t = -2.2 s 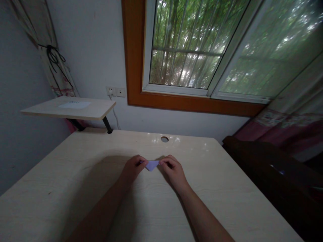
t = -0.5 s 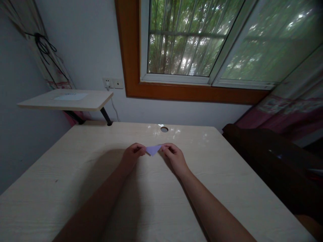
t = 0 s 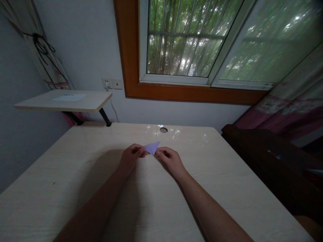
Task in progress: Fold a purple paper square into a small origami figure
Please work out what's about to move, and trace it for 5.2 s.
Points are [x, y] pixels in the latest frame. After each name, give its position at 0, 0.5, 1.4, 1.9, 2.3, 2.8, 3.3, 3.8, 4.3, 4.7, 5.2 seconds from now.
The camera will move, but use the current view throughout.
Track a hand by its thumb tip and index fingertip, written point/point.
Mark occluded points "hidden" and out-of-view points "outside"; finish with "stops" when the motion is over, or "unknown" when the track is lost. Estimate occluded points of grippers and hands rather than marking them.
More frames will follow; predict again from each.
folded purple paper: [152, 148] [152, 148] [155, 150] [155, 154] [154, 154] [152, 154] [152, 153] [152, 153] [152, 154] [152, 155] [152, 152]
left hand: [145, 148]/[144, 149] [145, 147]/[145, 150] [148, 153]/[147, 155] [148, 152]/[148, 145] [151, 158]/[149, 146] [150, 156]/[150, 151] [150, 154]/[149, 151] [151, 155]/[151, 153] [151, 154]/[151, 154] [150, 155]/[151, 155] [148, 152]/[148, 153]

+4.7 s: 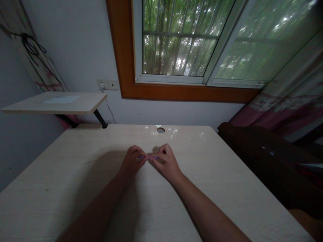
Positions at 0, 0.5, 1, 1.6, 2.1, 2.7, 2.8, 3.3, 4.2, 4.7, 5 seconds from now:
folded purple paper: [149, 157] [149, 154] [147, 153] [152, 151] [149, 153] stops
left hand: [147, 157]/[148, 157] [145, 154]/[145, 155] [144, 152]/[144, 153] [140, 149]/[140, 151] [142, 148]/[143, 148] [146, 155]/[144, 147] [147, 157]/[145, 149] [146, 156]/[145, 148] [147, 158]/[147, 151] stops
right hand: [151, 158]/[149, 156] [157, 153]/[155, 151] [157, 151]/[156, 146] [163, 148]/[161, 150] [160, 150]/[157, 150] [158, 151]/[155, 151] [158, 152]/[154, 149] [153, 159]/[156, 142] [151, 159]/[150, 149] stops

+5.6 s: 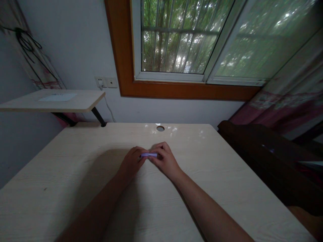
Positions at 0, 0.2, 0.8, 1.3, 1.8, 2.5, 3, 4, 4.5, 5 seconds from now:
left hand: [146, 157]/[148, 153] [147, 157]/[148, 154] [146, 155]/[144, 148] [148, 158]/[147, 157] [149, 162]/[145, 164] [146, 155]/[145, 154] [146, 156]/[146, 149] [147, 156]/[146, 151] stops
right hand: [150, 158]/[150, 152] [150, 157]/[150, 154] [153, 155]/[152, 152] [152, 157]/[152, 148] [153, 154]/[154, 146] [150, 157]/[150, 159] [153, 155]/[151, 156] [153, 154]/[155, 150] [153, 153]/[156, 154] [153, 154]/[152, 151]

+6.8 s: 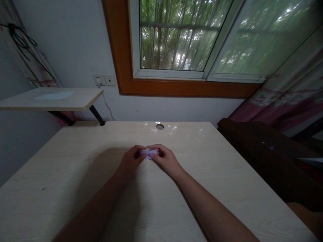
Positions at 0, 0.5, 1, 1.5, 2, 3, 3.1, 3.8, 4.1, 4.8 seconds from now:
right hand: [151, 155]/[150, 148] [151, 156]/[150, 150] [151, 156]/[151, 150] [152, 155]/[151, 149] [152, 154]/[150, 149] [150, 158]/[150, 148] [150, 158]/[150, 148] [151, 156]/[151, 147] [153, 152]/[155, 144] [154, 152]/[154, 146]

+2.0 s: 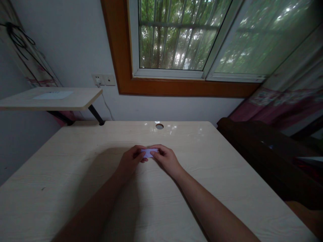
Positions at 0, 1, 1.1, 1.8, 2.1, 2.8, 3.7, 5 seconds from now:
right hand: [152, 153]/[150, 148] [150, 157]/[149, 147] [150, 157]/[149, 147] [150, 156]/[151, 147] [153, 152]/[155, 143] [153, 151]/[154, 146] [154, 151]/[153, 152] [154, 152]/[155, 142]

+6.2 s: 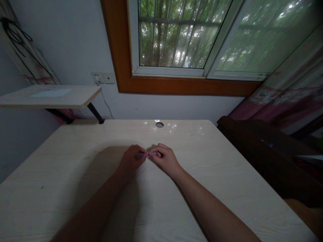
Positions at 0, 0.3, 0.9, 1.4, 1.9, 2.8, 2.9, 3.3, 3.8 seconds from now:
folded purple paper: [148, 155] [148, 155] [148, 153] [147, 153] [154, 146] [149, 155] [150, 155] [147, 150] [148, 155]
left hand: [146, 154]/[146, 155] [146, 154]/[146, 155] [144, 153]/[144, 155] [144, 152]/[144, 153] [138, 147]/[138, 148] [147, 155]/[147, 157] [146, 155]/[147, 157] [142, 151]/[142, 153] [144, 152]/[145, 154]
right hand: [150, 154]/[149, 155] [150, 154]/[149, 154] [152, 152]/[151, 152] [151, 152]/[149, 151] [161, 144]/[160, 147] [151, 155]/[149, 155] [151, 154]/[149, 155] [161, 144]/[160, 145] [153, 152]/[151, 153]

